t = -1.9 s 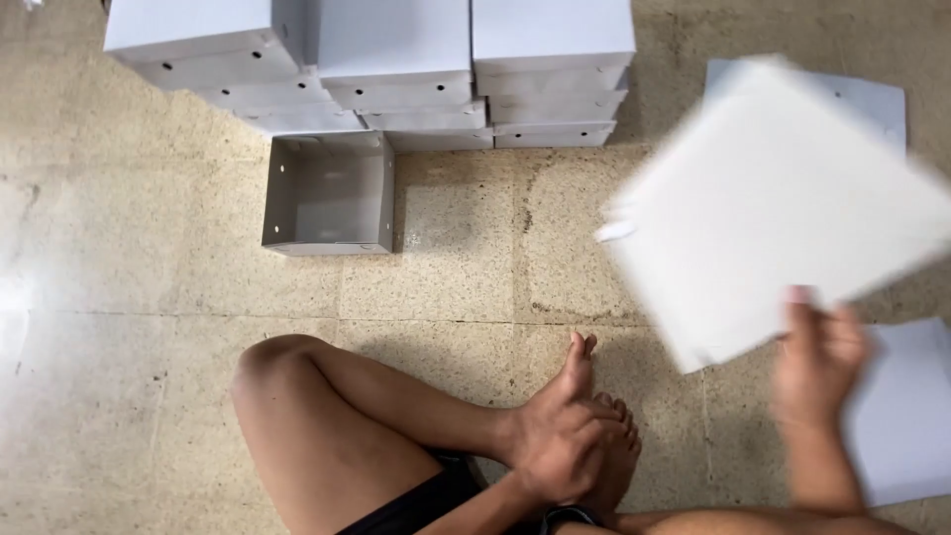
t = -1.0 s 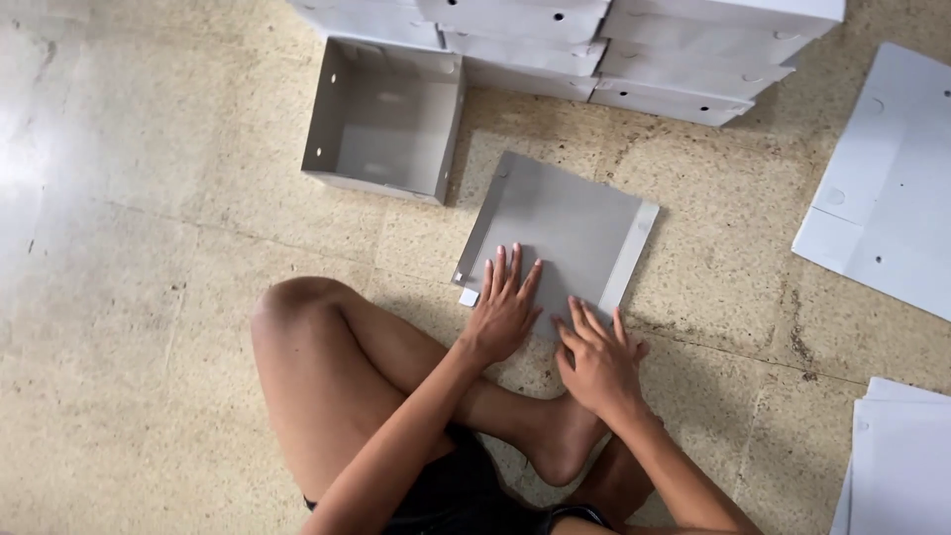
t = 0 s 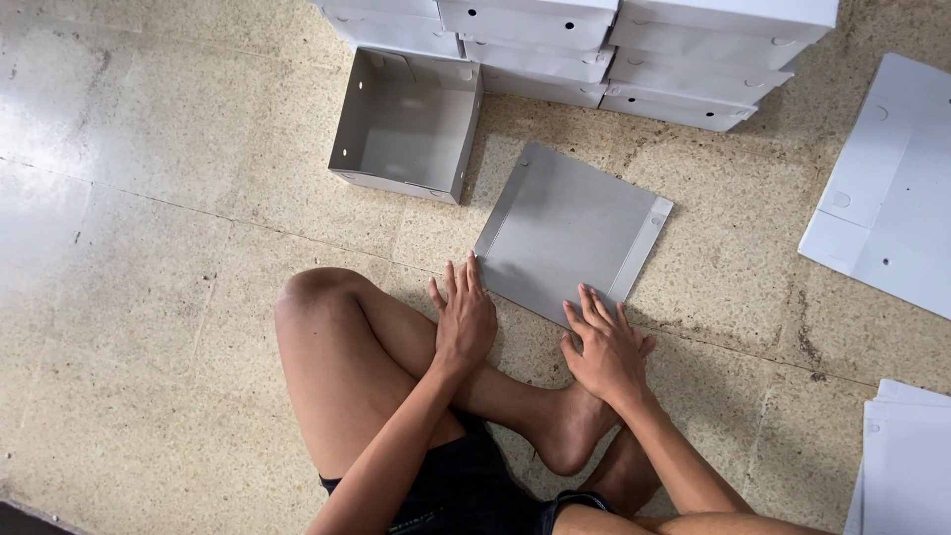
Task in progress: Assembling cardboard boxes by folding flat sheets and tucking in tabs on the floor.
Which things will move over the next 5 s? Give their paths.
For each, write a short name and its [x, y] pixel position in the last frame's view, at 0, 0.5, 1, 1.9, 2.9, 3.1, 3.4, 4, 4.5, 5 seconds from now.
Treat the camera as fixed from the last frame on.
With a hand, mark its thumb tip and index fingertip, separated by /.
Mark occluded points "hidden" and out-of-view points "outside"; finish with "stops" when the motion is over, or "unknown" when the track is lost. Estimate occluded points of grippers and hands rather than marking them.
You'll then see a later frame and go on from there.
grey and white cardboard lid sheet: [574, 239] [572, 236] [566, 230] [589, 236] [597, 241] [599, 245] [604, 244] [600, 237] [600, 234] [594, 229]
left hand: [484, 301]/[471, 256] [476, 286]/[474, 255] [468, 282]/[476, 259] [538, 323]/[532, 275] [522, 291]/[523, 280] [521, 298]/[525, 293] [535, 321]/[525, 284] [536, 297]/[525, 283] [522, 310]/[549, 285] [586, 336]/[603, 299]
right hand: [566, 337]/[565, 307] [568, 337]/[566, 305] [590, 327]/[582, 302] [586, 331]/[581, 304] [669, 319]/[668, 308] [665, 316]/[675, 308] [672, 319]/[669, 303] [649, 319]/[659, 305] [650, 311]/[632, 308] [644, 321]/[622, 298]

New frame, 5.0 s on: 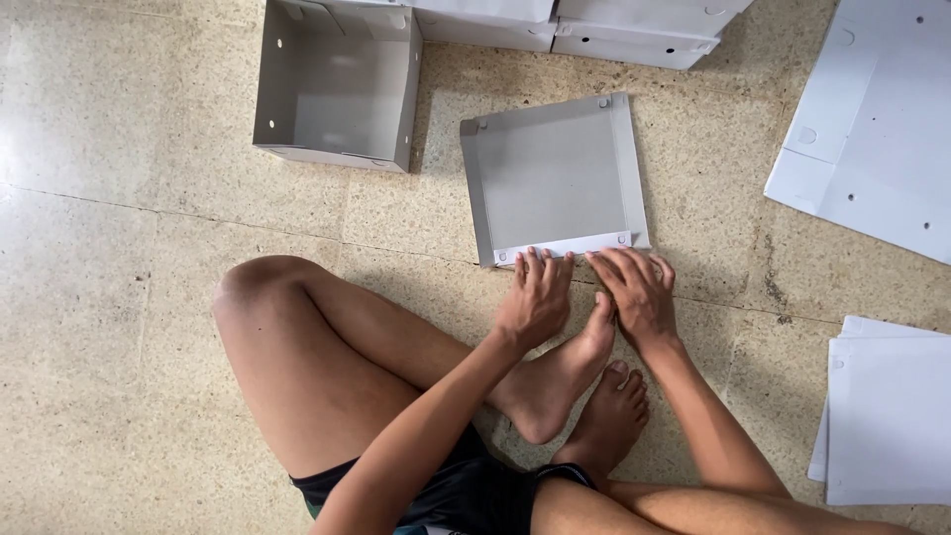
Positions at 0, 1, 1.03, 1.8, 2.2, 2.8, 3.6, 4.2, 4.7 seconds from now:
right hand: [614, 274]/[589, 252] [622, 304]/[618, 298] [623, 308]/[620, 303] [620, 335]/[624, 314] [620, 331]/[628, 311] [620, 319]/[629, 304] [630, 324]/[631, 309] [632, 322]/[633, 308] [630, 325]/[628, 320]

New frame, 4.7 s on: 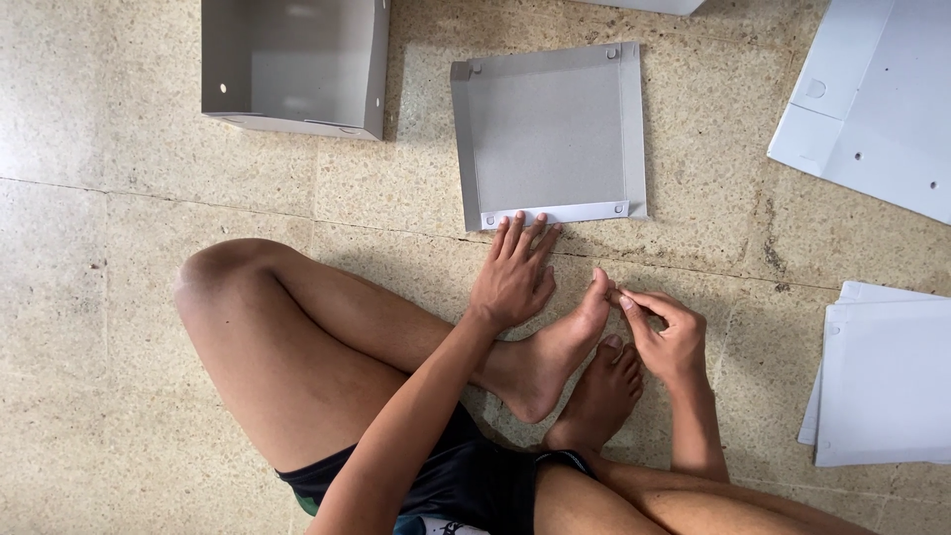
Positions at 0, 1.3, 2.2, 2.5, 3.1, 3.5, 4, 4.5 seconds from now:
right hand: [624, 299]/[623, 294] [634, 303]/[625, 295] [625, 296]/[624, 289] [626, 298]/[623, 292] [620, 293]/[619, 288] [624, 294]/[621, 295] [631, 297]/[626, 287] [642, 253]/[634, 206]

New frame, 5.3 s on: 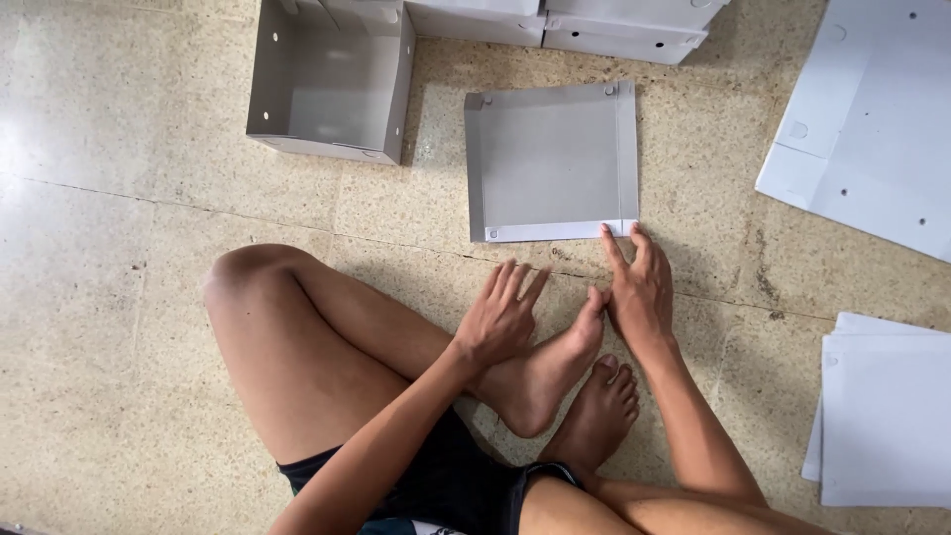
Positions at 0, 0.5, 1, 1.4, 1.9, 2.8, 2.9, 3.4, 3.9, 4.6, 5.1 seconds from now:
grey and white cardboard lid sheet: [553, 162] [566, 154] [563, 155] [560, 154] [549, 155] [549, 171] [568, 180] [567, 180] [561, 183] stops
left hand: [529, 309]/[546, 257] [510, 268]/[505, 221] [515, 261]/[498, 220] [513, 266]/[522, 213] [508, 260]/[502, 210] [539, 269]/[558, 230] [515, 270]/[541, 230] [518, 271]/[523, 237] [496, 249]/[500, 244] [490, 253]/[492, 241] [507, 263]/[490, 233]
right hand: [622, 276]/[605, 227] [627, 271]/[608, 222] [630, 275]/[608, 217] [628, 274]/[603, 217] [620, 270]/[621, 228] [634, 268]/[652, 227] [636, 267]/[661, 225] [636, 266]/[651, 227] [642, 246]/[640, 235] [642, 254]/[634, 233] [633, 264]/[630, 237]

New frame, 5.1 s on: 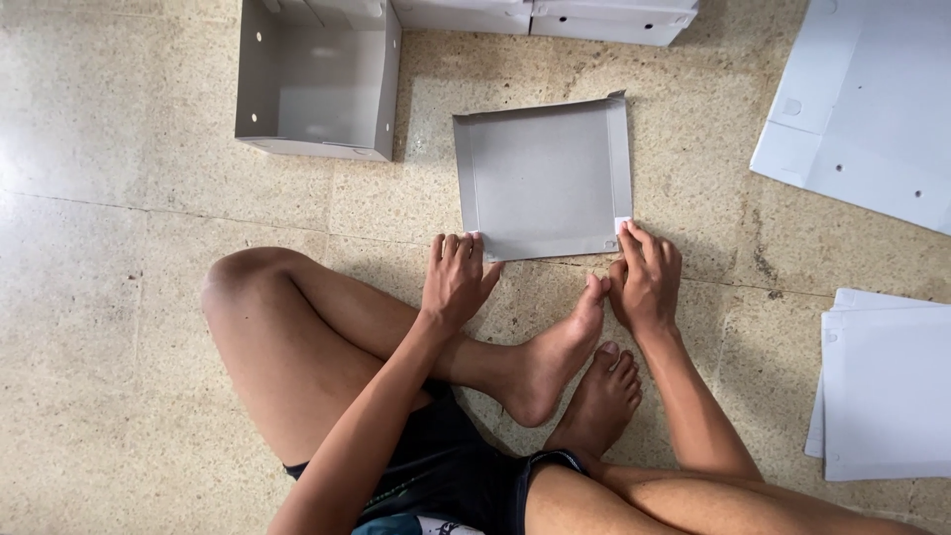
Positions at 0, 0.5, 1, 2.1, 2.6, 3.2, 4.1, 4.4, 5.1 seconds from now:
left hand: [496, 261]/[477, 232] [500, 249]/[480, 245] [490, 264]/[494, 239] [521, 275]/[532, 233] [535, 280]/[531, 237] [541, 279]/[548, 235] [517, 293]/[531, 249] [515, 274]/[516, 226] [513, 274]/[542, 259]
right hand: [624, 256]/[620, 229] [614, 243]/[624, 243] [605, 249]/[594, 243] [599, 260]/[567, 232] [590, 265]/[566, 236] [609, 267]/[599, 228] [604, 269]/[586, 232] [604, 266]/[585, 232] [611, 261]/[611, 230]

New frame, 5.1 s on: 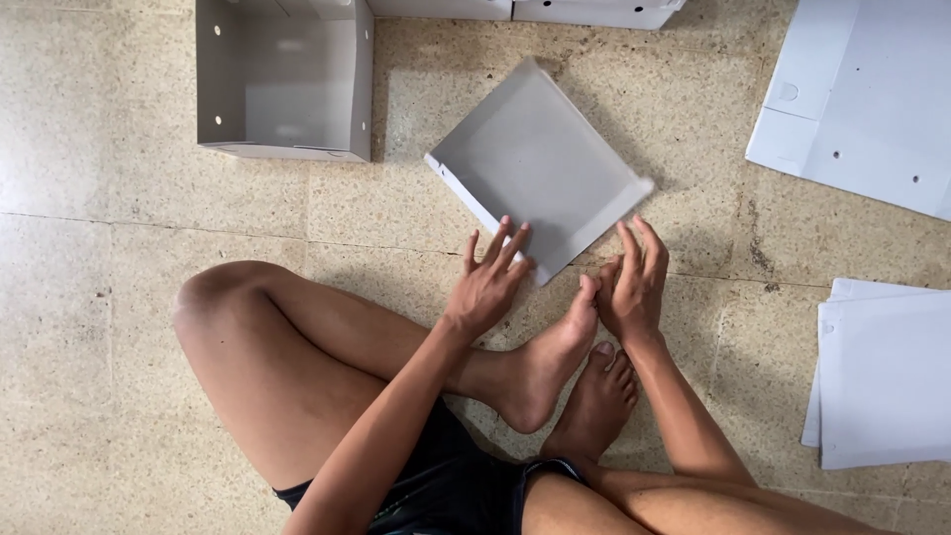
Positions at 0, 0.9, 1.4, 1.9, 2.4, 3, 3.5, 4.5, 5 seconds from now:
left hand: [503, 274]/[533, 257] [490, 285]/[489, 263] [481, 268]/[470, 257] [480, 254]/[479, 252] [477, 258]/[478, 254] [489, 258]/[505, 245] [511, 278]/[531, 245] [478, 247]/[463, 232] [465, 245]/[457, 234]
right hand: [604, 259]/[603, 227] [604, 264]/[616, 219] [601, 260]/[618, 224] [600, 246]/[606, 242] [594, 242]/[620, 243] [588, 252]/[583, 246] [599, 253]/[575, 245] [612, 250]/[610, 239] [617, 246]/[626, 234]

